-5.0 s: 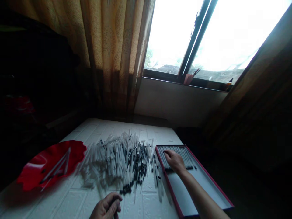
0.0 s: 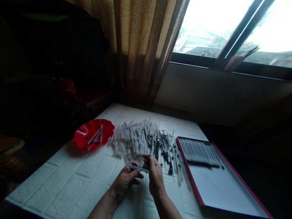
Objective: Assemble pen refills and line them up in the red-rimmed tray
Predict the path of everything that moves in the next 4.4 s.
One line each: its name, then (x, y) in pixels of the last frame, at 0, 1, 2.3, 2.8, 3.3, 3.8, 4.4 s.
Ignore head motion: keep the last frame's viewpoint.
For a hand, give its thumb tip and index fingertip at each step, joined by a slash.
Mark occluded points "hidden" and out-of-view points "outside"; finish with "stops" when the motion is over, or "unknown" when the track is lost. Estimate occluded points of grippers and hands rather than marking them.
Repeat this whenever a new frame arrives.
translucent white pen barrel: (137, 168) (144, 168) (152, 176) (154, 180) stops
small black pen tip: hidden (171, 155) (163, 175) (172, 175) (169, 178) stops
left hand: (141, 169)/(138, 168) (143, 174)/(147, 172) (149, 182)/(151, 182) (150, 185)/(152, 181) (149, 185)/(154, 183) stops
right hand: (150, 153)/(144, 157) (172, 155)/(166, 156) (167, 173)/(163, 172) (174, 176)/(171, 174) (171, 177)/(169, 176) stops

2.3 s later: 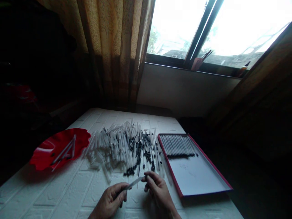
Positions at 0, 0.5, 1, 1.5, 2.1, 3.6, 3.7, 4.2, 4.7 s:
translucent white pen barrel: (132, 184) (135, 186) (136, 186) (136, 186) (136, 187) (137, 190) stops
small black pen tip: (144, 179) (152, 176) (148, 180) (148, 181) (148, 181) (148, 185) stops
left hand: (128, 192)/(132, 190) (131, 194)/(133, 189) (130, 194)/(135, 190) (130, 194)/(134, 189) (130, 194)/(135, 189) (131, 197)/(137, 192) stops
right hand: (147, 176)/(144, 175) (153, 177)/(151, 175) (150, 180)/(149, 178) (149, 181)/(148, 180) (149, 181)/(148, 179) (148, 182)/(148, 190) (148, 181)/(149, 191) (149, 181)/(146, 184) (149, 185)/(148, 191)

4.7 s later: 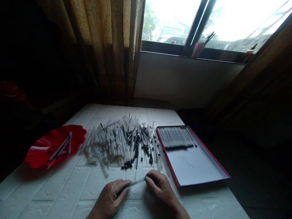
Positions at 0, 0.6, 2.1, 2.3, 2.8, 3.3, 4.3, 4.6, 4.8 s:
right hand: (146, 177)/(146, 183) (147, 179)/(146, 177) (147, 178)/(145, 177) (146, 177)/(146, 180) (147, 179)/(145, 178) (147, 177)/(146, 180) (147, 178)/(145, 178) (147, 177)/(145, 181) (147, 177)/(146, 182)

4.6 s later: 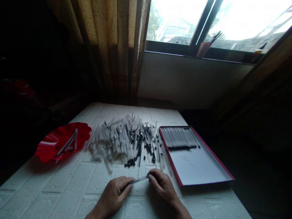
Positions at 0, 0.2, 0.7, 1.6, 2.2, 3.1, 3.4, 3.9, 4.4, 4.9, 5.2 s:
translucent white pen barrel: (137, 180) (138, 180) (138, 180) (133, 183) (138, 174) (140, 173) (137, 177) (135, 177) (134, 177) (132, 183) (131, 184)
small clear pen cap: hidden hidden hidden hidden hidden (111, 170) (120, 170) (123, 172) (123, 173) (124, 182) hidden
left hand: (131, 186)/(137, 182) (131, 186)/(137, 182) (131, 186)/(137, 182) (130, 188)/(135, 183) (92, 160)/(97, 154) (116, 166)/(117, 158) (122, 169)/(121, 167) (123, 172)/(121, 169) (124, 174)/(124, 171) (122, 185)/(127, 182) (123, 186)/(127, 184)
right hand: (150, 175)/(148, 179) (150, 175)/(149, 180) (150, 175)/(148, 179) (141, 186)/(135, 183) (142, 178)/(138, 177) (144, 178)/(138, 174) (141, 182)/(136, 177) (140, 181)/(136, 178) (140, 182)/(136, 179) (140, 185)/(138, 184) (139, 186)/(138, 187)

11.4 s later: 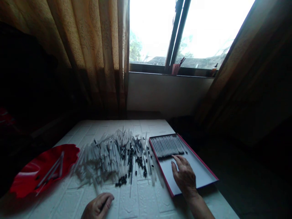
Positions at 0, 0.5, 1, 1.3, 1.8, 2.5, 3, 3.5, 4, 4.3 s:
translucent white pen barrel: (176, 163) (180, 173) (182, 174) (179, 174) (171, 173) (158, 173) (128, 175) hidden hidden hidden
left hand: (113, 199)/(114, 200) (113, 199)/(114, 200) (114, 199)/(114, 201) (112, 200)/(114, 202) (113, 201)/(114, 202) (112, 201)/(114, 203) (112, 199)/(114, 201) (111, 199)/(113, 203) (113, 209)/(116, 194) (115, 207)/(119, 202)
right hand: (173, 161)/(172, 156) (177, 169)/(175, 163) (179, 170)/(176, 164) (177, 169)/(175, 164) (169, 170)/(166, 163) (157, 172)/(153, 166) (126, 174)/(125, 171) (131, 177)/(131, 177) (137, 199)/(135, 199) (135, 202)/(132, 200)

